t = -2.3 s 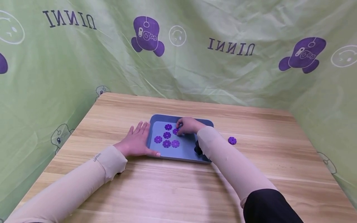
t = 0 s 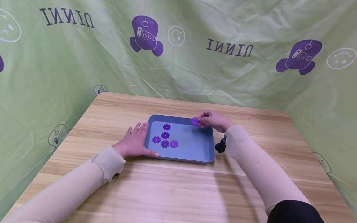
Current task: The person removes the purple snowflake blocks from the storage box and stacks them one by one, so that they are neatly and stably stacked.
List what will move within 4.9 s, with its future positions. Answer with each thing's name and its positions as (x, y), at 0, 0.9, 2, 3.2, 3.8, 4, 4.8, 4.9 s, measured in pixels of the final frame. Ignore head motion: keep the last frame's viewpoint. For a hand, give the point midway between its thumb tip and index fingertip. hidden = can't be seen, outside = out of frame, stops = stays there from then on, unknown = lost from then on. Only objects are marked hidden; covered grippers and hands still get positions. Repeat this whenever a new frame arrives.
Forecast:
purple snowflake block: (195, 121) (213, 123) (229, 131) (231, 138) stops
right hand: (198, 121) (216, 122) (232, 131) (235, 138) stops

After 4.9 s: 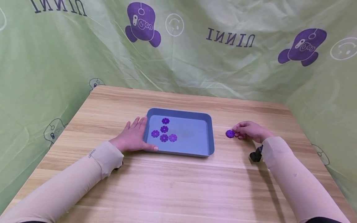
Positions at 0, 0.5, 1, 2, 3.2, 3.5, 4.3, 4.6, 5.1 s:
purple snowflake block: (173, 138) (173, 138) (173, 138) (173, 138) (174, 136) (176, 130) (188, 123) (195, 121) (212, 119)
right hand: (234, 131) (234, 130) (224, 118) (174, 131) (175, 134) (177, 129) (191, 123) (198, 121) (216, 119)

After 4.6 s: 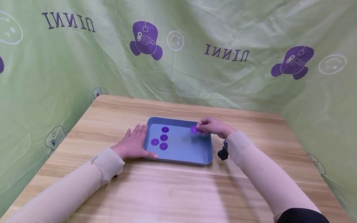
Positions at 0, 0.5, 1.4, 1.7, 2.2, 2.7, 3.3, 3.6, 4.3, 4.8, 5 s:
purple snowflake block: (194, 129) (211, 127) (227, 135) (230, 137) (230, 139) stops
right hand: (197, 129) (214, 127) (230, 135) (233, 137) stops

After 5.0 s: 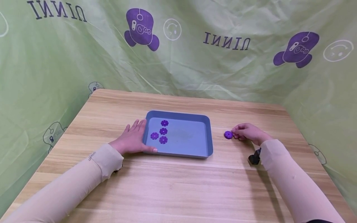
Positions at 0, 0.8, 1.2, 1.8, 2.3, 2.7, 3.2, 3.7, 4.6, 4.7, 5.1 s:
right hand: (233, 133) (230, 135) (228, 137) (228, 137) (228, 137) (228, 137) (228, 128) (214, 117) (174, 117) (172, 118) (167, 121)

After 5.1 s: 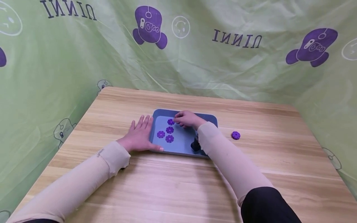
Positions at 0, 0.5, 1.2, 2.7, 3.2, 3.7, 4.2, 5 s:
purple snowflake block: (171, 122) (171, 122) (172, 123) (178, 124) (186, 119) (198, 117) (220, 117) (238, 128)
right hand: (173, 120) (171, 123) (174, 124) (180, 124) (188, 118) (201, 116) (222, 117) (241, 127)

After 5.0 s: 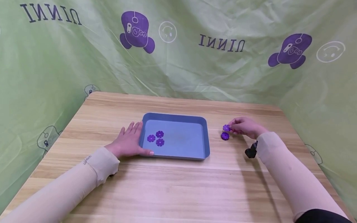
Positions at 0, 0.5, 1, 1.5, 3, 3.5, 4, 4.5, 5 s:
right hand: (229, 128) (230, 131) (229, 133) (228, 133) (226, 128) (205, 119) (177, 121) (162, 129) (160, 133)

